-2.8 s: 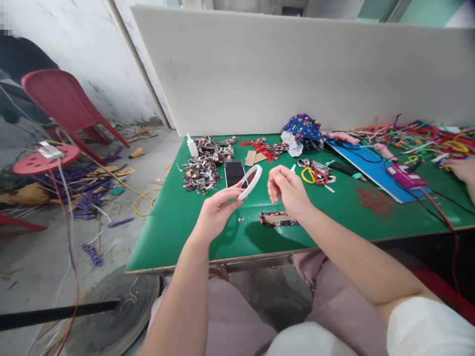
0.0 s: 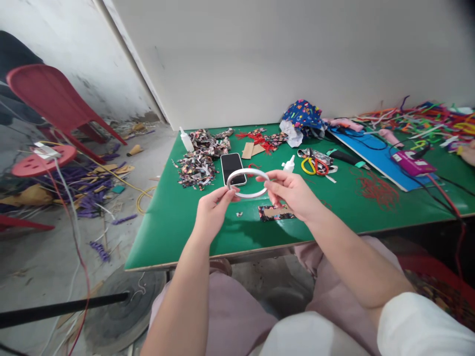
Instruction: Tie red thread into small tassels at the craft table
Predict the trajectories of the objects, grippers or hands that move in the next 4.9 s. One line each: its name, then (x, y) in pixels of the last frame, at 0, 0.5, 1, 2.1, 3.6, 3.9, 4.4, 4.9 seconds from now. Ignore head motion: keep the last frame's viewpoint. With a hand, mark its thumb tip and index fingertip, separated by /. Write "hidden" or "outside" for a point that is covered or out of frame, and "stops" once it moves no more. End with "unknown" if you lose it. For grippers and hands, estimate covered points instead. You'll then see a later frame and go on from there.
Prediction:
white tape roll: (248, 183) (246, 199) (253, 192) (250, 193) (247, 195) (253, 199) (246, 199) (218, 193)
short white tape piece: hidden hidden hidden hidden hidden hidden (259, 191) (274, 181)
left hand: (235, 192)/(239, 193) (234, 192)/(237, 204) (267, 211)/(266, 195) (264, 210)/(266, 204) (252, 206)/(255, 214) (255, 199)/(259, 206) (256, 195)/(260, 202) (230, 195)/(231, 200)
right hand: (264, 181)/(259, 181) (250, 198)/(258, 211) (246, 205)/(255, 215) (269, 196)/(267, 193) (260, 201)/(254, 201) (263, 199)/(258, 197) (266, 191)/(267, 193) (285, 211)/(279, 184)

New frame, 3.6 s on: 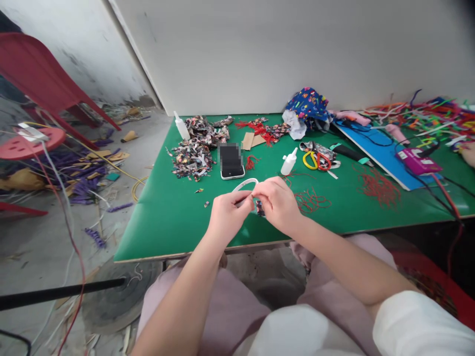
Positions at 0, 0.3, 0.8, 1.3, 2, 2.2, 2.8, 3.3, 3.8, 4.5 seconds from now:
white tape roll: (245, 188) (250, 193) (243, 193) (214, 185) (212, 191) stops
floral fabric-covered cardboard strip: (261, 208) (261, 208) (261, 208) (277, 206) (324, 170) (313, 176) (295, 188) (277, 187) (273, 206) (276, 206)
short white tape piece: hidden hidden (258, 185) (274, 175) hidden hidden hidden (292, 211) (271, 191) (287, 183)
left hand: (250, 200)/(253, 209) (253, 193)/(257, 200) (254, 189)/(258, 196) (227, 187)/(227, 193) (239, 172)/(239, 167) (255, 167)/(255, 161) (279, 169)/(276, 169) (268, 199)/(266, 191) (243, 210)/(246, 199) (274, 214)/(271, 202)
right hand: (259, 195)/(251, 195) (262, 193)/(256, 191) (266, 185)/(266, 187) (284, 206)/(280, 177) (332, 169)/(308, 169) (320, 174)/(300, 175) (302, 183)/(289, 178) (284, 199)/(289, 174) (278, 203)/(277, 195) (296, 181)/(294, 184)

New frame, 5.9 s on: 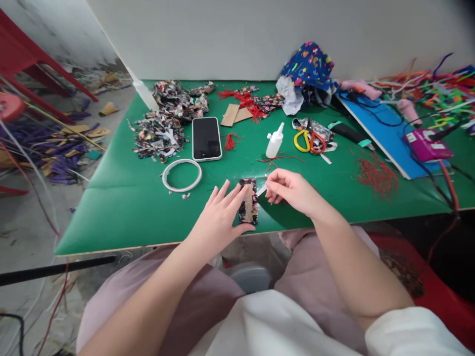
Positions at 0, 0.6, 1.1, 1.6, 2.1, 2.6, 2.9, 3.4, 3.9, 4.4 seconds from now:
short white tape piece: (261, 191) (245, 201) stops
left hand: (253, 226)/(250, 187) (216, 213)/(230, 210) (225, 218)/(239, 215) (228, 219)/(243, 208) (226, 218)/(241, 207) (229, 219)/(243, 207) (232, 221)/(244, 208) stops
right hand: (266, 183)/(269, 188) (248, 192)/(250, 199) (246, 194)/(248, 200) (247, 194)/(250, 200) (246, 195)/(250, 200) (248, 196)/(251, 200) (248, 196)/(249, 199) (247, 195)/(250, 196) (247, 195)/(251, 198) (252, 188)/(258, 192)

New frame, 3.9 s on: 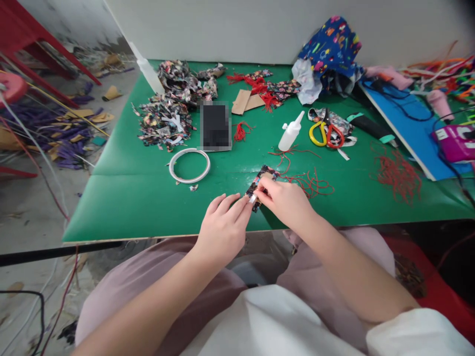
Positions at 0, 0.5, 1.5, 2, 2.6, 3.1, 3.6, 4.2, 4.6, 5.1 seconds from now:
left hand: (244, 216)/(255, 203) (245, 216)/(254, 204) (257, 204)/(259, 195) (254, 207)/(256, 197) (251, 215)/(254, 207) (245, 223)/(254, 206) (248, 223)/(255, 210) stops
right hand: (257, 190)/(261, 192) (263, 183)/(269, 187) (261, 185)/(266, 188) (258, 186)/(265, 186) (261, 187)/(264, 188) (263, 187)/(266, 188) (256, 199)/(254, 202) (253, 203)/(254, 204) stops

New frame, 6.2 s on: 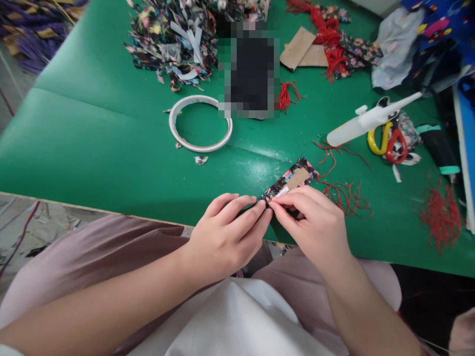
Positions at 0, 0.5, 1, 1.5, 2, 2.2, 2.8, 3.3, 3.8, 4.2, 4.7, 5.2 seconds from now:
floral fabric-covered cardboard strip: (289, 184) (289, 184) (289, 184) (289, 185) (289, 184) (289, 185) (287, 186) (274, 191) (275, 196) stops
short white tape piece: (283, 191) (283, 190) (283, 191) (283, 192) (282, 191) (282, 192) (281, 195) (290, 205) (277, 200) (273, 199) stops
left hand: (259, 228)/(274, 214) (259, 228)/(274, 214) (259, 227)/(275, 214) (259, 228)/(275, 215) (260, 227)/(275, 214) (261, 227)/(275, 213) (269, 233)/(283, 215) (279, 255)/(295, 243) (258, 230)/(277, 213) stops
right hand: (276, 205)/(274, 206) (278, 203)/(275, 206) (277, 204)/(274, 206) (278, 202)/(276, 206) (277, 203)/(275, 210) (275, 203)/(275, 211) (304, 184)/(299, 181) (280, 213)/(280, 190) (286, 202)/(280, 200) (283, 202)/(277, 201) stops

